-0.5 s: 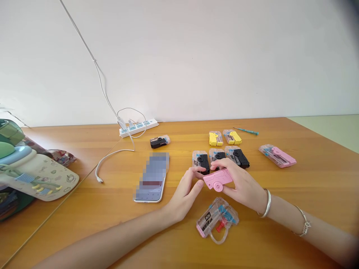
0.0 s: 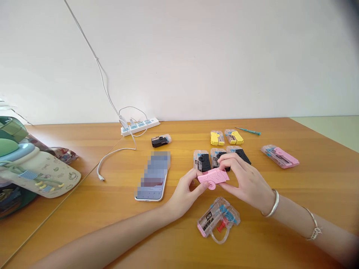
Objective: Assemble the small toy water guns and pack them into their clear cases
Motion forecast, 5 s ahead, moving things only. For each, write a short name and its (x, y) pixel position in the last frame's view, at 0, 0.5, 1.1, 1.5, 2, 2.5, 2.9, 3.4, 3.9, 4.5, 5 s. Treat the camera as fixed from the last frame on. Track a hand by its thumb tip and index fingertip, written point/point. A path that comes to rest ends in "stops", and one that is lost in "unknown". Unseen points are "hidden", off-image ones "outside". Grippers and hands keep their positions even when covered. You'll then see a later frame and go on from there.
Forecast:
left hand: (210, 181)/(206, 186) (210, 181)/(212, 189) (214, 189)/(216, 198) (213, 185)/(212, 202) (209, 184)/(205, 199) (209, 183)/(206, 198) (209, 181)/(210, 195) (208, 178)/(209, 190) (212, 182)/(211, 191) (208, 178)/(208, 192) (213, 182)/(213, 189)
right hand: (221, 176)/(220, 173) (222, 181)/(216, 179) (219, 186)/(223, 192) (220, 191)/(218, 190) (216, 189)/(216, 189) (214, 187)/(215, 186) (220, 179)/(215, 181) (222, 176)/(217, 178) (221, 179)/(211, 180) (214, 183)/(211, 182) (216, 185)/(212, 184)

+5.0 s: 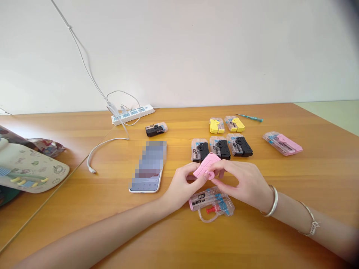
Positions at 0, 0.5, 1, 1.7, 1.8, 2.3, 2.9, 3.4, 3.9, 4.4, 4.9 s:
pink toy gun grip: (207, 165) (205, 164) (205, 165) (206, 164) (206, 163) (224, 157) (220, 156) (217, 167) (216, 176) (219, 175) (220, 177)
clear water gun body with pink tip: (211, 203) (211, 203) (211, 203) (211, 203) (211, 203) (211, 203) (214, 197) (194, 170) (199, 171) (201, 172) (202, 177)
left hand: (212, 173)/(211, 179) (209, 172)/(209, 177) (208, 176)/(206, 182) (207, 173)/(204, 182) (208, 173)/(204, 182) (213, 188)/(220, 189) (215, 191)/(219, 181) (195, 161)/(198, 156) (200, 164)/(203, 159) (207, 171)/(205, 163) (210, 175)/(207, 167)
right hand: (215, 176)/(211, 174) (209, 177)/(213, 178) (209, 177)/(214, 188) (209, 175)/(212, 185) (210, 173)/(213, 175) (225, 155)/(221, 163) (220, 161)/(219, 158) (214, 176)/(211, 165) (210, 186)/(208, 174) (211, 183)/(210, 176) (212, 183)/(207, 175)

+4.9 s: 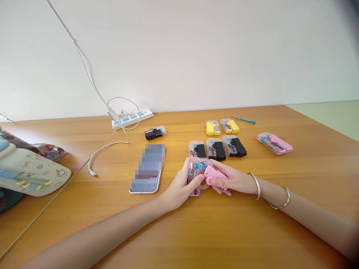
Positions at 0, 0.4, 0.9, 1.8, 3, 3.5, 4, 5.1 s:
pink toy gun grip: (215, 176) (216, 176) (214, 176) (214, 176) (220, 182) (261, 143) (256, 144) (260, 145)
clear water gun body with pink tip: (197, 174) (197, 174) (197, 176) (203, 174) (207, 175) (251, 141) stops
black toy gun grip: (238, 146) (238, 146) (238, 146) (238, 146) (238, 146) (238, 146) (238, 146) (214, 182)
clear water gun body with black tip: (228, 144) (228, 144) (228, 144) (228, 144) (228, 144) (228, 144) (228, 144) (201, 175)
left hand: (206, 173)/(203, 167) (204, 173)/(203, 168) (205, 174)/(203, 170) (203, 173)/(202, 171) (205, 174)/(202, 167) (204, 185)/(210, 186) (205, 189)/(212, 191) (203, 173)/(202, 162)
right hand: (208, 181)/(204, 175) (208, 182)/(202, 173) (207, 183)/(204, 178) (206, 176)/(206, 177) (209, 187)/(196, 159) (250, 151)/(241, 131) (244, 154)/(236, 133) (213, 192)/(207, 166)

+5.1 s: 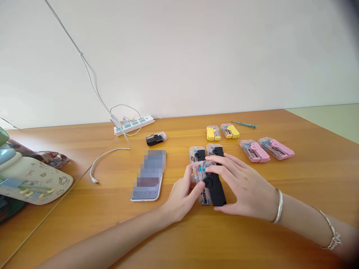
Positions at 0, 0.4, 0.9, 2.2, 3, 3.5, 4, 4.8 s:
black toy gun grip: (215, 189) (220, 189) (223, 178) (222, 166) (219, 179) (214, 180) (209, 173) (203, 175)
clear water gun body with black tip: (202, 182) (200, 185) (202, 186) (202, 183) (211, 210) stops
small round black cap: (208, 182) (211, 185) (218, 183) (222, 172) (216, 186) (215, 188) (213, 179) (210, 181)
left hand: (204, 180)/(202, 169) (203, 177)/(206, 171) (205, 179)/(205, 172) (206, 180)/(204, 167) (216, 201)/(210, 176) (206, 184)/(206, 187) (205, 182)/(207, 182) (207, 183)/(208, 195)
right hand: (215, 200)/(208, 173) (228, 204)/(207, 175) (230, 183)/(210, 166) (227, 166)/(211, 159) (220, 180)/(219, 172) (218, 178)/(219, 177) (219, 173)/(218, 175) (212, 181)/(216, 184)

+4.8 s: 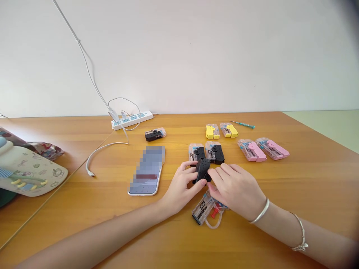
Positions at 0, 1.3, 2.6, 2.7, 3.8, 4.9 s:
black toy gun grip: (203, 171) (205, 174) (203, 170) (203, 170) (210, 180) (208, 177)
small round black cap: (209, 177) (222, 172) (219, 176) (219, 176) (216, 190) (207, 184)
left hand: (205, 179)/(206, 191) (206, 180)/(214, 181) (207, 179)/(212, 184) (207, 178)/(211, 187) (214, 194)/(208, 199) (205, 182)/(201, 166)
right hand: (211, 177)/(214, 181) (226, 169)/(225, 171) (222, 175)/(221, 176) (222, 176)/(222, 179) (217, 190)/(218, 194) (221, 181)/(210, 165)

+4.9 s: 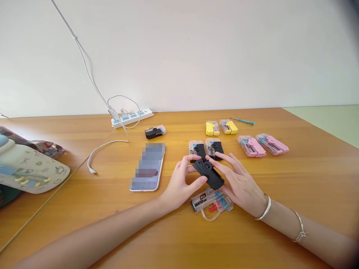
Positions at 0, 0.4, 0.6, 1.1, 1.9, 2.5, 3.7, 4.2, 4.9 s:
black toy gun grip: (208, 173) (198, 166) (196, 166) (201, 172) (207, 182) (205, 177) (220, 169) (230, 161) (231, 166)
clear water gun body with black tip: (212, 202) (212, 202) (212, 202) (212, 202) (212, 202) (212, 202) (212, 202) (214, 189) (198, 169)
small round black cap: (207, 179) (205, 178) (205, 178) (216, 172) (215, 183) (212, 176) (228, 169) (234, 156) (237, 164)
left hand: (205, 177)/(201, 162) (193, 164)/(194, 167) (192, 161)/(193, 168) (198, 170)/(199, 176) (212, 186)/(205, 188) (207, 179)/(205, 182) (210, 187)/(210, 171) (210, 193)/(218, 178) (200, 167)/(198, 164)
right hand: (221, 177)/(209, 160) (222, 178)/(209, 166) (219, 174)/(204, 176) (218, 173)/(216, 175) (216, 181)/(219, 186) (220, 175)/(223, 176) (223, 173)/(221, 162) (233, 160)/(224, 151) (226, 167)/(228, 161)

